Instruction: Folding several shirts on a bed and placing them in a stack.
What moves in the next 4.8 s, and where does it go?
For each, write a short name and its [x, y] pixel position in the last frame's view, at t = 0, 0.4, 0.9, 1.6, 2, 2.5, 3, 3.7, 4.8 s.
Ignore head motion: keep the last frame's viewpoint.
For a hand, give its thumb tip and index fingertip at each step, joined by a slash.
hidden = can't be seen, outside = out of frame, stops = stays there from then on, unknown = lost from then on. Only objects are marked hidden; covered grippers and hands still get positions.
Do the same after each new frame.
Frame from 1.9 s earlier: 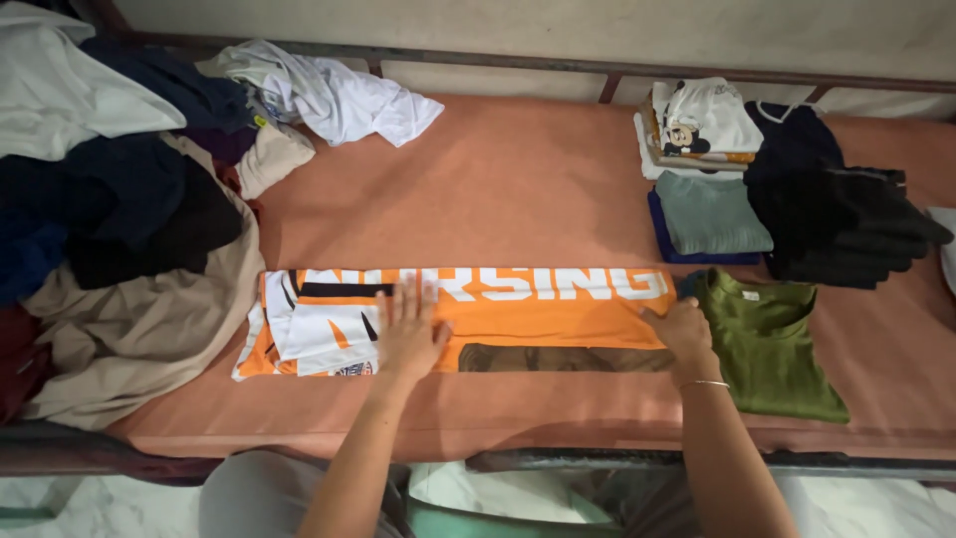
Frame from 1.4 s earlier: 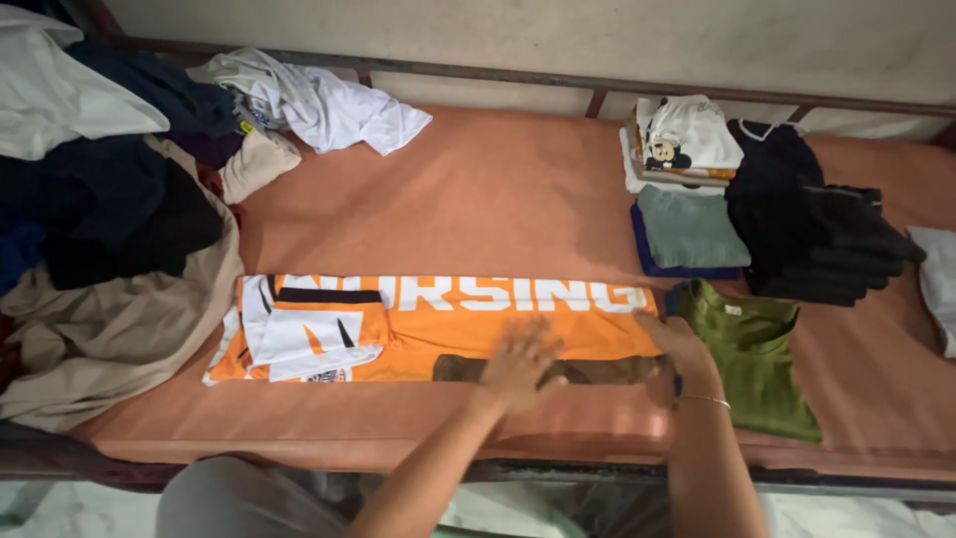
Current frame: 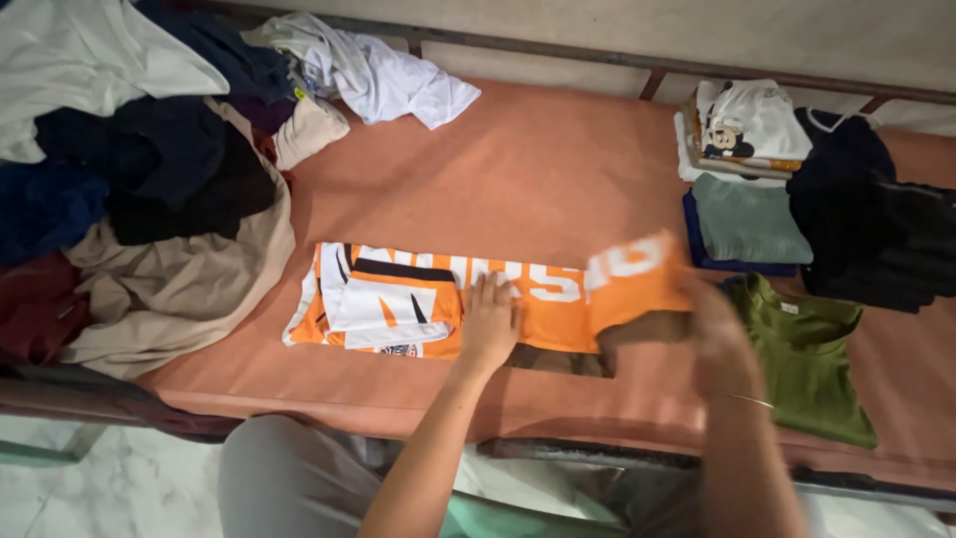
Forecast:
orange, white and brown printed shirt: [500, 306] [522, 312] [524, 316] [522, 318] [459, 316] [448, 318] [442, 323] stops
left hand: [515, 302]/[507, 283] [523, 314]/[502, 281] [523, 321]/[500, 286] [535, 336]/[517, 299] [488, 282]/[495, 282] [479, 302]/[477, 281] [457, 306]/[454, 274] [537, 326]/[487, 284] [515, 312]/[477, 277]
right hand: [679, 281]/[663, 282] [726, 295]/[716, 299] [726, 315]/[721, 326] [724, 310]/[718, 313] [544, 301]/[548, 278] [585, 297]/[577, 285] [598, 306]/[595, 298] [537, 325]/[571, 286] [546, 309]/[581, 278]

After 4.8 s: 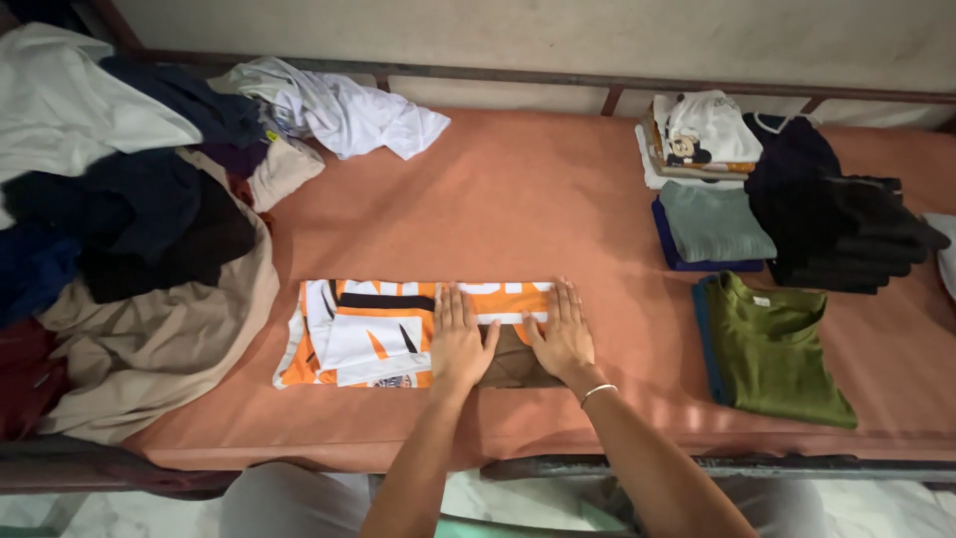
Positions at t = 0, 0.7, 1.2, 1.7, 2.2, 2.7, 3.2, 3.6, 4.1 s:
orange, white and brown printed shirt: [430, 335] [430, 335] [432, 333] [478, 327] [520, 344] [501, 350] [487, 347] stops
left hand: [498, 318]/[459, 288] [508, 391]/[478, 347] [466, 350]/[460, 310] [507, 349]/[505, 304] [576, 331]/[575, 321] [431, 313]/[449, 325] [433, 312]/[437, 319] [432, 316]/[419, 317] [479, 336]/[453, 301]
right hand: [527, 313]/[556, 282] [516, 347]/[534, 303] [558, 319]/[571, 328] [599, 279]/[591, 277] [591, 277]/[585, 276] [435, 348]/[440, 332] [523, 322]/[521, 310] [511, 330]/[529, 296] [494, 349]/[507, 302]

